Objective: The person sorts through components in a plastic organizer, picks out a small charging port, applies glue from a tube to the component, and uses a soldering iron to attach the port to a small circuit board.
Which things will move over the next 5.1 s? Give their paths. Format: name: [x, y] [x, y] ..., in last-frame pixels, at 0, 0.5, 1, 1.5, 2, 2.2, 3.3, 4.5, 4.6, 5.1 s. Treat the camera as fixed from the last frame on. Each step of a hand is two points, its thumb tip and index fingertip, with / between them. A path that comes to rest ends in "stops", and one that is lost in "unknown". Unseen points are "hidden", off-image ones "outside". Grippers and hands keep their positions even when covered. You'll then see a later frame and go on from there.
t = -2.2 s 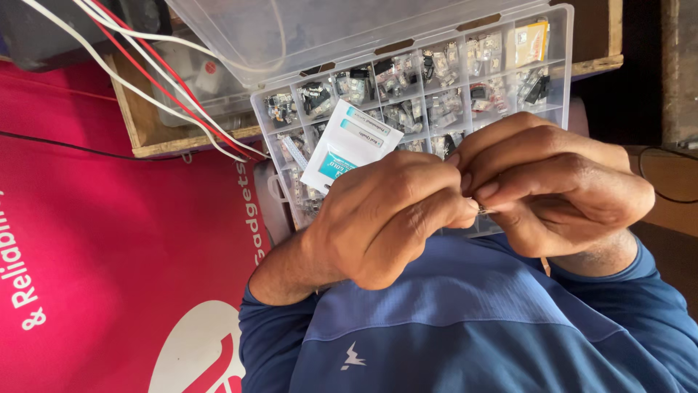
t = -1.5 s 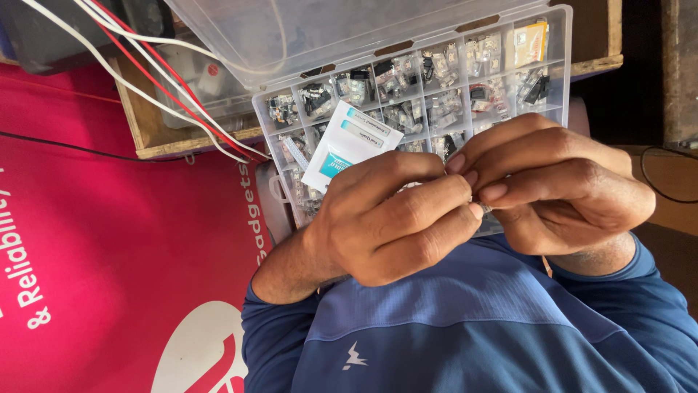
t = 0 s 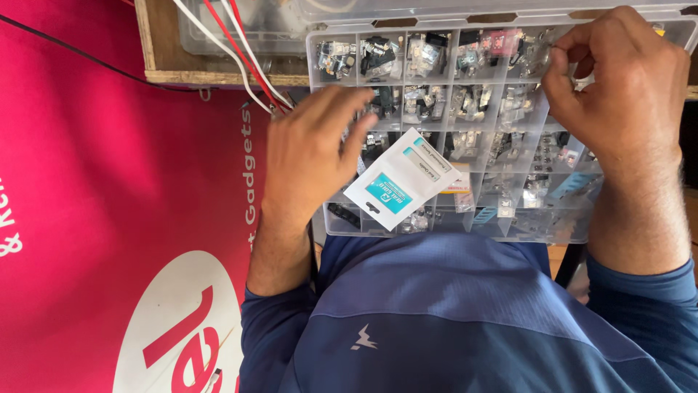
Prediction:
clear plastic compartment organizer box: [474, 131] [488, 128] [480, 131] [482, 126] [483, 124] [480, 124] [485, 122] [491, 98] stops
small metal charging port: hidden hidden [569, 59] [597, 42] [610, 48] [629, 50] hidden hidden hidden hidden
left hand: [375, 114]/[365, 96] [388, 53]/[381, 34] [382, 40]/[380, 31] [378, 41]/[381, 29] [382, 37]/[383, 30] [379, 39]/[379, 32] [363, 36]/[367, 33] [389, 36]/[378, 29] [408, 47]/[395, 36] [432, 99]/[432, 53]
right hand: [575, 63]/[581, 68] [578, 49]/[595, 43] [585, 51]/[591, 55] [613, 47]/[618, 46] [635, 53]/[627, 52] [646, 51]/[641, 50] outside outside outside outside/[684, 102]

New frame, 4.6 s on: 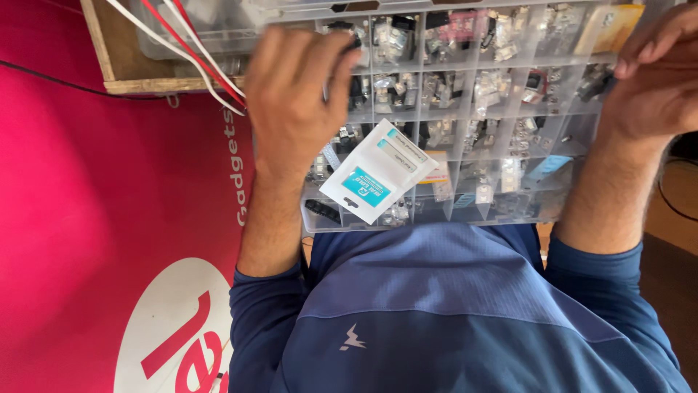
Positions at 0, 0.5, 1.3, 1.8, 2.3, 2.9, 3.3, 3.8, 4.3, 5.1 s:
small metal charging port: hidden hidden hidden hidden [667, 40] [534, 147] [509, 154] [495, 164] [506, 163] [510, 158]
small metal charging port: hidden hidden hidden hidden hidden hidden [467, 160] [476, 156] [500, 157] [508, 154]
left hand: [357, 50]/[342, 40] [390, 98]/[383, 52] [371, 42]/[371, 24] [393, 36]/[375, 37] [392, 46]/[398, 32] [448, 159]/[461, 135] [453, 168]/[465, 139] [466, 167]/[479, 137] [482, 163]/[502, 137] [494, 165]/[511, 133]
right hand: outside/[654, 61] outside/[639, 70] outside/[640, 67] outside/[640, 57] [687, 48]/[661, 40] [543, 140]/[549, 129] [520, 151]/[530, 147] [499, 160]/[522, 137] [505, 158]/[525, 145] [515, 164]/[529, 146]

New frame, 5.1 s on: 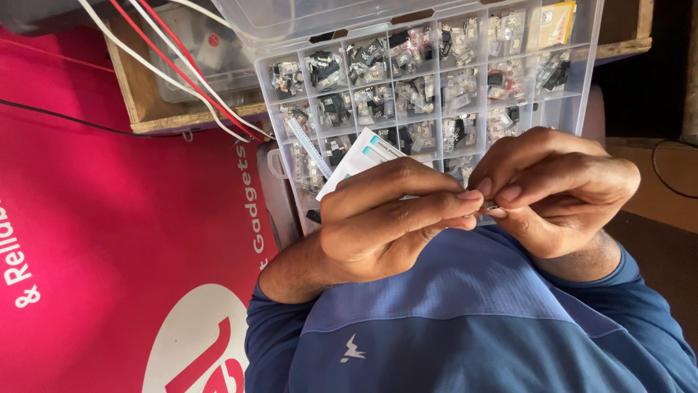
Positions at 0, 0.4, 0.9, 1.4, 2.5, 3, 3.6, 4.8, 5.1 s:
small metal charging port: [491, 204] [497, 207] [467, 193] hidden [479, 148] [475, 160] [487, 163] [489, 179] [487, 169]
small metal charging port: [478, 211] hidden hidden hidden [457, 165] [453, 176] [465, 177] hidden hidden
left hand: [469, 218]/[474, 195] [481, 224]/[487, 198] [449, 199]/[452, 178] [436, 129]/[433, 124] [449, 164]/[442, 149] [447, 175]/[441, 162] [456, 179]/[452, 163] [465, 207]/[462, 195] [459, 188]/[455, 180]
right hand: [495, 211]/[509, 191] [501, 208]/[514, 194] [474, 193]/[485, 183] [468, 117]/[465, 114] [477, 152]/[491, 138] [478, 161]/[507, 136] [489, 164]/[529, 137] [492, 175]/[508, 167] [487, 161]/[509, 152]

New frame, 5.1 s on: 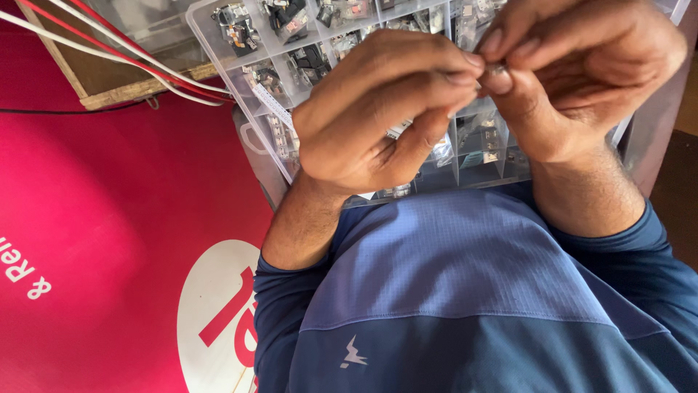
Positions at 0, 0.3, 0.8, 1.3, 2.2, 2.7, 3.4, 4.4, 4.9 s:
clear plastic compartment organizer box: [436, 74] [436, 74] [436, 74] [436, 74] [436, 74] [406, 43] [438, 1] outside outside
small metal charging port: hidden [347, 78] [393, 53] [428, 58] hidden hidden hidden hidden hidden
left hand: [464, 91]/[459, 75] [369, 67]/[359, 51] [380, 64]/[385, 47] [378, 69]/[391, 42] [86, 133]/[156, 97] [322, 209]/[238, 155] [317, 149]/[261, 88] [325, 37]/outside [301, 47]/[277, 46]
right hand: [496, 61]/[523, 44] outside [458, 36]/[464, 8] [443, 58]/[448, 47] unknown

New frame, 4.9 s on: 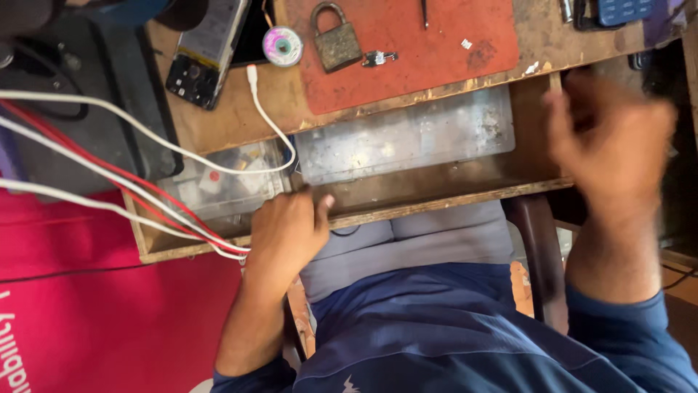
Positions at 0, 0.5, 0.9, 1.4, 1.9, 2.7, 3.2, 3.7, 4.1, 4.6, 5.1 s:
paste syringe tube with green plunger: hidden hidden outside [450, 48] [446, 47] [447, 49] [446, 45] [450, 44] [448, 45] [452, 44] [454, 45]
small circuit board: [378, 59] [384, 53] [386, 43] stops
left hand: [331, 201]/[316, 201] [374, 56]/[373, 38] [381, 48]/[372, 27] stops
right hand: [548, 104]/[564, 98] outside outside [482, 52]/[496, 43] [480, 49]/[492, 43] [481, 49]/[492, 45] [482, 45]/[491, 41] [485, 48]/[498, 41] [483, 44]/[495, 43] [485, 46]/[499, 44] [489, 48]/[502, 45]

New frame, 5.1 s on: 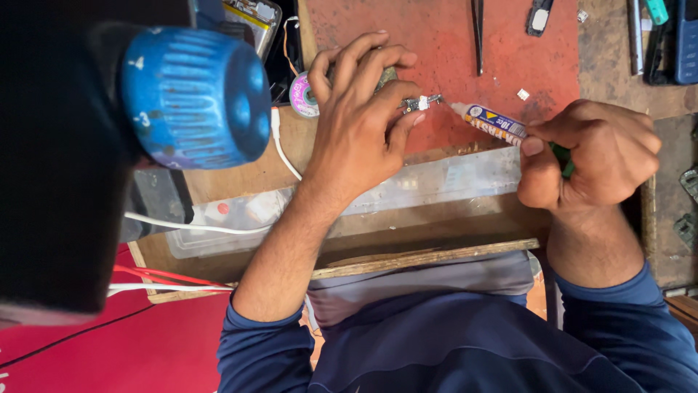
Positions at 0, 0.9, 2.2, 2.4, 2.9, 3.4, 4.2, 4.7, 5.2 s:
small metal charging port: hidden hidden hidden [606, 69] [608, 117] [593, 106] [560, 57] [555, 64] [558, 75]
paste syringe tube with green plunger: [498, 124] [611, 58] hidden hidden hidden hidden hidden hidden hidden
right hand: [538, 135]/[551, 132] [617, 100]/[625, 99] [614, 52]/[612, 45] [606, 86]/[600, 91] [614, 128]/[622, 114] [589, 118]/[604, 88] [571, 67]/[574, 65] [591, 74]/[575, 69] [579, 65]/[589, 61]

